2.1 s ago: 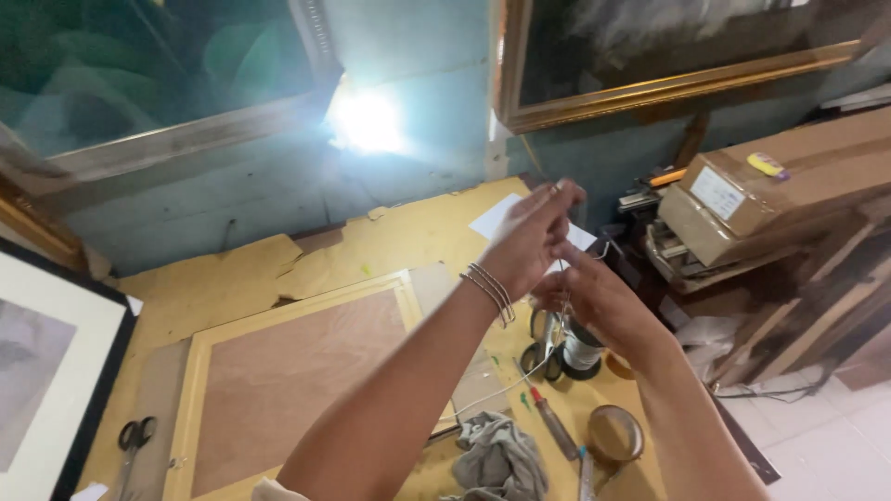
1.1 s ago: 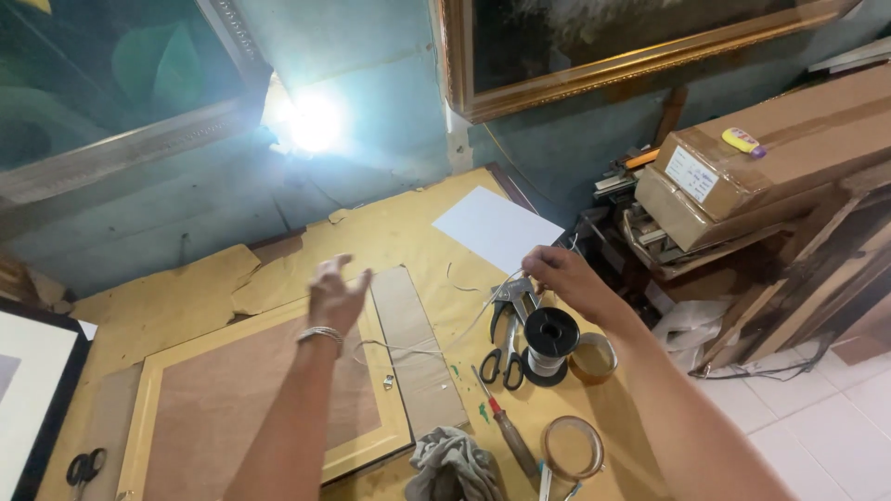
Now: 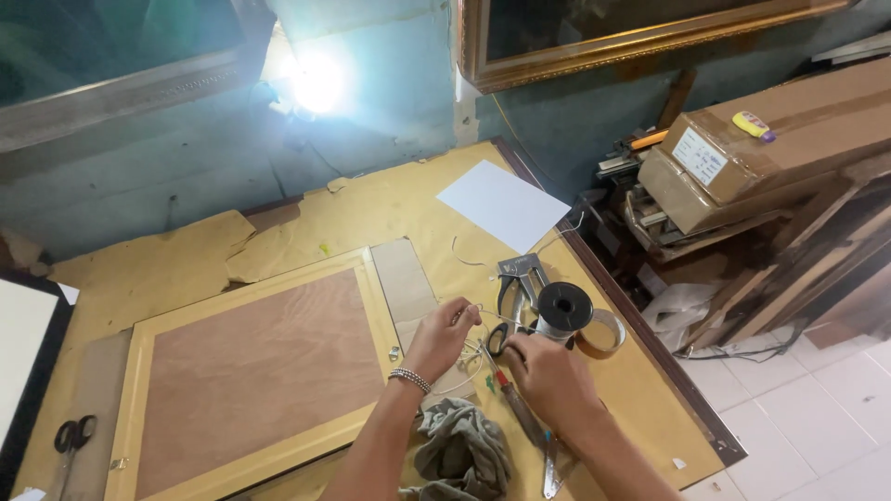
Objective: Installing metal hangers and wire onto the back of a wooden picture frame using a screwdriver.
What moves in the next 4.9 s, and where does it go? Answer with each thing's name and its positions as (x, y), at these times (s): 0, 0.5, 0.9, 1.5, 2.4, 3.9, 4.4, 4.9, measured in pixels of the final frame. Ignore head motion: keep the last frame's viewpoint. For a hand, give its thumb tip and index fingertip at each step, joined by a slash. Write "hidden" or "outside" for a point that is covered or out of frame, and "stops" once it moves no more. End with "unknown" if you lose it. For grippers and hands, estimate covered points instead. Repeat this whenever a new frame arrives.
white hanging cord: (471, 348) (460, 358) (467, 350) (460, 349) (451, 350) (424, 355) (364, 369) (286, 420)
large black-handled scissors: (507, 328) (507, 328) (515, 350) (505, 381) (508, 346) (486, 338) (517, 349) (517, 349)
left hand: (476, 305)/(479, 328) (468, 337)/(470, 338) (460, 349)/(466, 344) (453, 312)/(458, 312) (442, 305)/(445, 305) (403, 332)/(406, 327) (368, 379)/(367, 368) (165, 427)/(173, 406)
right hand: (505, 354)/(507, 355) (515, 350)/(519, 357) (518, 375)/(536, 351) (514, 423)/(507, 389) (509, 333)/(487, 358) (457, 352)/(452, 349) (376, 327)/(360, 328) (229, 401)/(240, 427)

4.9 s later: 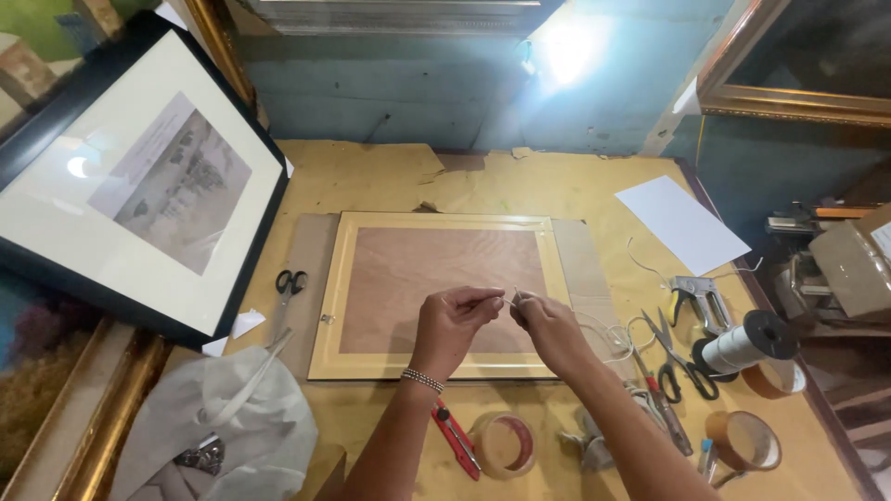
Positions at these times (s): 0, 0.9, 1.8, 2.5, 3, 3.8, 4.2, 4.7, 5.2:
white hanging cord: (592, 334) (459, 343) (463, 326) (458, 327) (458, 326) (444, 327) (311, 297) (378, 304) (433, 306)
left hand: (503, 303)/(503, 290) (332, 315)/(334, 305) (323, 307)/(325, 309) (305, 318)/(313, 300) (304, 319)/(311, 293) (294, 319)/(298, 319) (277, 265)/(287, 254) (351, 290)/(360, 273) (425, 307)/(425, 302)
right hand: (517, 303)/(516, 327) (340, 328)/(341, 322) (326, 304)/(328, 300) (317, 317)/(324, 312) (313, 316)/(326, 316) (313, 328)/(323, 319) (346, 285)/(359, 295) (418, 293)/(419, 310) (460, 324)/(456, 294)

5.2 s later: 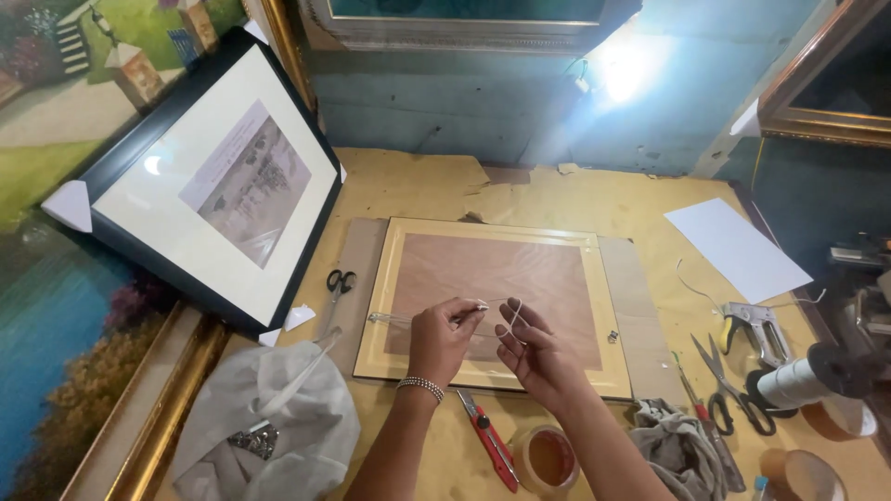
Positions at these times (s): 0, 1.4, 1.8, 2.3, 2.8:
white hanging cord: (490, 312) (499, 249) (500, 302) (421, 297) (458, 298)
left hand: (486, 312)/(485, 307) (386, 250)/(379, 259) (417, 299)/(411, 305) (378, 320)/(375, 293) (375, 320)/(370, 299)
right hand: (515, 332)/(510, 302) (628, 248)/(644, 248) (647, 259)/(660, 239) (439, 287)/(431, 296) (501, 295)/(492, 304)

